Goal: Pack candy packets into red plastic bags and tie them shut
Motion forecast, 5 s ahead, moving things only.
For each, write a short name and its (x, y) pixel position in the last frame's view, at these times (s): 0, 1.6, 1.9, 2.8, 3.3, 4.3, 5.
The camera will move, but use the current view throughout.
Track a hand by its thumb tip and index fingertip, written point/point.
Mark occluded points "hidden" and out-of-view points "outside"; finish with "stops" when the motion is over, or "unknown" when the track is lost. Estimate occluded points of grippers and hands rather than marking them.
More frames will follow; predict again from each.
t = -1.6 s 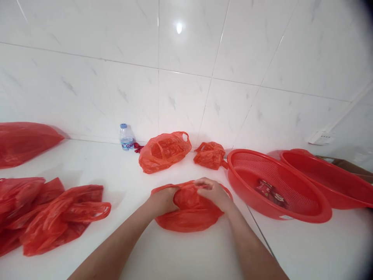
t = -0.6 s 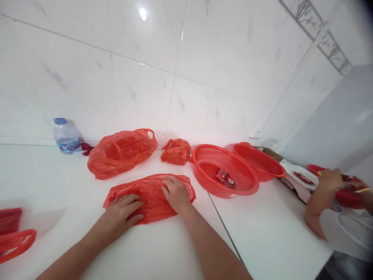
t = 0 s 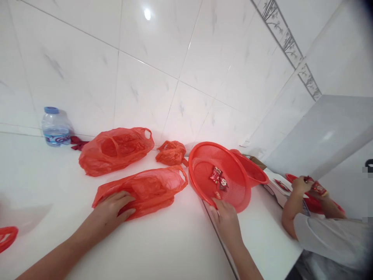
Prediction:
red plastic bag: (143, 192) (146, 196) (145, 196) (149, 195) (145, 199) (148, 193) (152, 193)
red plastic colander: (219, 177) (211, 206) (211, 206) (211, 206) (211, 206) (223, 198) (234, 196)
bunch of candy packets: (219, 179) hidden hidden (203, 169) (144, 192) (149, 196) (149, 196)
left hand: (132, 206)/(136, 202) (129, 218)/(135, 204) (116, 202)/(118, 189) (116, 201)/(120, 189) (119, 205)/(121, 189) stops

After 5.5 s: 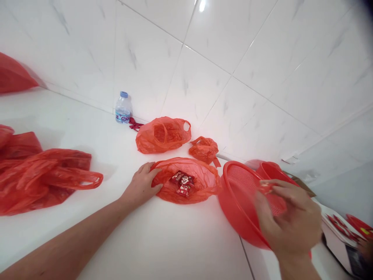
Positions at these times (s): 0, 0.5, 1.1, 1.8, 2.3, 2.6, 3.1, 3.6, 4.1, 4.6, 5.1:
red plastic bag: (185, 181) (186, 182) (187, 182) (199, 183) (185, 182) (191, 169) (182, 180) (177, 179) (173, 179) (175, 183) (178, 176)
left hand: (160, 183)/(163, 170) (160, 184)/(163, 170) (162, 181)/(162, 187) (159, 163)/(159, 138) unknown
right hand: (253, 190)/(261, 185) (214, 199)/(211, 191) (215, 188)/(216, 184) (235, 187)/(234, 167) (200, 177)/(197, 171) (220, 160)/(218, 154) (200, 167)/(197, 169) (180, 173)/(182, 164) (179, 178)/(176, 168) (178, 181)/(178, 161) (197, 167)/(198, 163)

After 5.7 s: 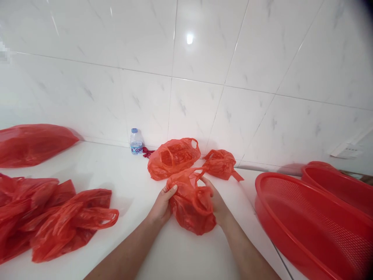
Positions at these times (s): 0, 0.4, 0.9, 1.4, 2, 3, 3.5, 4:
red plastic bag: (192, 202) (195, 209) (201, 212) (196, 216) (196, 216) (196, 199) (192, 200) (187, 208)
left hand: (179, 186)/(182, 182) (189, 197)/(182, 181) (203, 219)/(200, 193) (187, 199)/(189, 204) (185, 202)/(191, 203) (167, 186)/(170, 184) (197, 221)/(193, 186) (182, 207)/(184, 202)
right hand: (197, 192)/(197, 177) (195, 194)/(195, 195) (196, 195)/(197, 200) unknown

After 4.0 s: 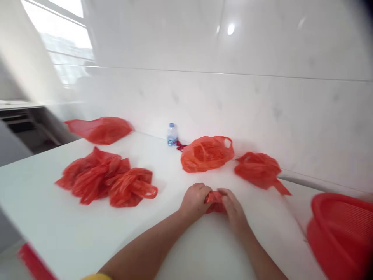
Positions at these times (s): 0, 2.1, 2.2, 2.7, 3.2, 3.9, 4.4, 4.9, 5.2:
red plastic bag: (215, 202) (126, 177) stops
large red plastic bag: (206, 154) (198, 150) (199, 151) (213, 142) (213, 155) (205, 146) stops
red plastic bag: hidden hidden hidden (232, 158) (217, 205) (225, 185) (246, 199) (240, 204) (239, 192)
crumpled red plastic bag: hidden hidden hidden (245, 153) (244, 191) (224, 162) (220, 160) (226, 177) (226, 177)
left hand: (209, 200)/(212, 196) (219, 153)/(217, 153) (215, 155)/(217, 157) (219, 152)/(218, 151) (203, 204)/(204, 208) (206, 178)/(211, 174) (205, 173)/(205, 161) (226, 202)/(228, 199) (218, 188)/(218, 191)
right hand: (222, 195)/(217, 193) (221, 194)/(224, 175) (224, 186)/(228, 168) (221, 184)/(223, 170) (232, 177)/(233, 168) (240, 189)/(237, 189) (269, 200)/(267, 200) (270, 197)/(261, 199) (280, 201)/(275, 203)

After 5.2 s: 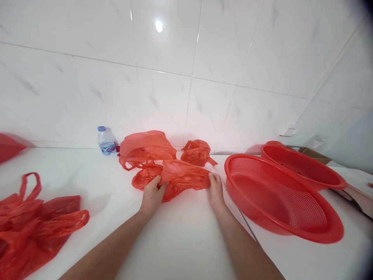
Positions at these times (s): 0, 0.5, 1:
red plastic bag: (184, 178) (182, 182) (189, 194)
left hand: (165, 183)/(167, 185) (183, 206)/(189, 204) (169, 183)/(159, 165)
right hand: (209, 172)/(208, 175) (183, 196)/(184, 186) (204, 184)/(200, 184)

